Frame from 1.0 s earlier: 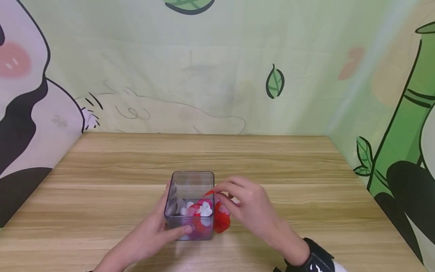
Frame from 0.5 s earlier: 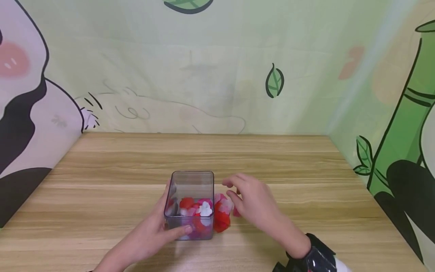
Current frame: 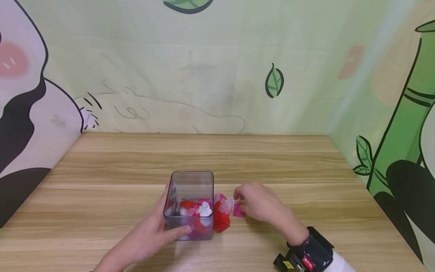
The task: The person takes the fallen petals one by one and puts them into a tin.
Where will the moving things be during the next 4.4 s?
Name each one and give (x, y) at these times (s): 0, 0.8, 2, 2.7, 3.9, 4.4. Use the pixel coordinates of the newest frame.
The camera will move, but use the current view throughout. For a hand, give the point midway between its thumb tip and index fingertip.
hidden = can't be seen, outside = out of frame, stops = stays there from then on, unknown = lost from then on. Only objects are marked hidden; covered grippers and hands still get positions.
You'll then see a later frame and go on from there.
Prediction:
magenta petal: (239, 210) (236, 205) (224, 180) (207, 193) hidden hidden
right hand: (234, 199) (235, 196) (226, 177) (211, 189) (233, 197) (233, 200)

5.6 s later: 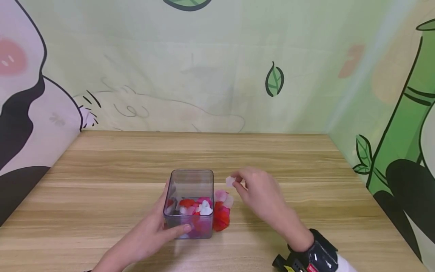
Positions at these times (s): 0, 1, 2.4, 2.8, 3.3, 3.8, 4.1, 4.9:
pale pinkish-white petal: (230, 181) (204, 176) (197, 194) stops
red petal: (222, 218) (222, 218) (222, 218) (225, 207) (224, 185) (208, 190) (204, 196) (203, 196)
right hand: (229, 178) (208, 187) (227, 208) (226, 202) (224, 183) (212, 187) (206, 193) (225, 203)

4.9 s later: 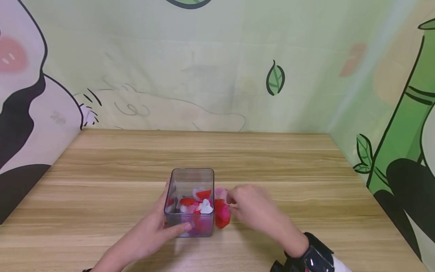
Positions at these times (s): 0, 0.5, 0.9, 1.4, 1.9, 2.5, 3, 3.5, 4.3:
hot pink petal: (224, 213) (224, 213) (225, 213) (224, 206) (228, 189) (207, 186) (189, 197) stops
right hand: (226, 202) (222, 211) (223, 212) (228, 203) (228, 191) (211, 189) (214, 182) (222, 189) (227, 201)

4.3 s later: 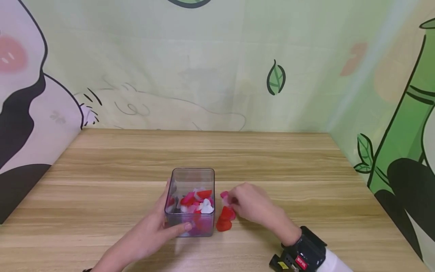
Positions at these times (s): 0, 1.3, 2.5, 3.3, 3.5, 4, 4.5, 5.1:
pale pink petal: (228, 200) (185, 208) (185, 208) (185, 208) (185, 208) (185, 208) (185, 208) hidden
pink and white petal: (224, 195) hidden (229, 196) (225, 186) (225, 177) (209, 182) (199, 203) (199, 203)
right hand: (227, 200) (211, 186) (235, 202) (234, 185) (232, 180) (220, 181) (212, 184) (223, 202)

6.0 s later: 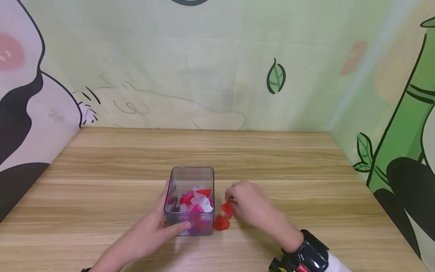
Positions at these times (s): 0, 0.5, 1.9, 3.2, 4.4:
red petal with pink layer: (228, 209) (228, 197) (204, 193) (199, 203) (199, 203)
red petal: (222, 223) (222, 223) (222, 223) (220, 222) (210, 187)
right hand: (227, 198) (227, 189) (208, 189) (220, 218) (209, 186)

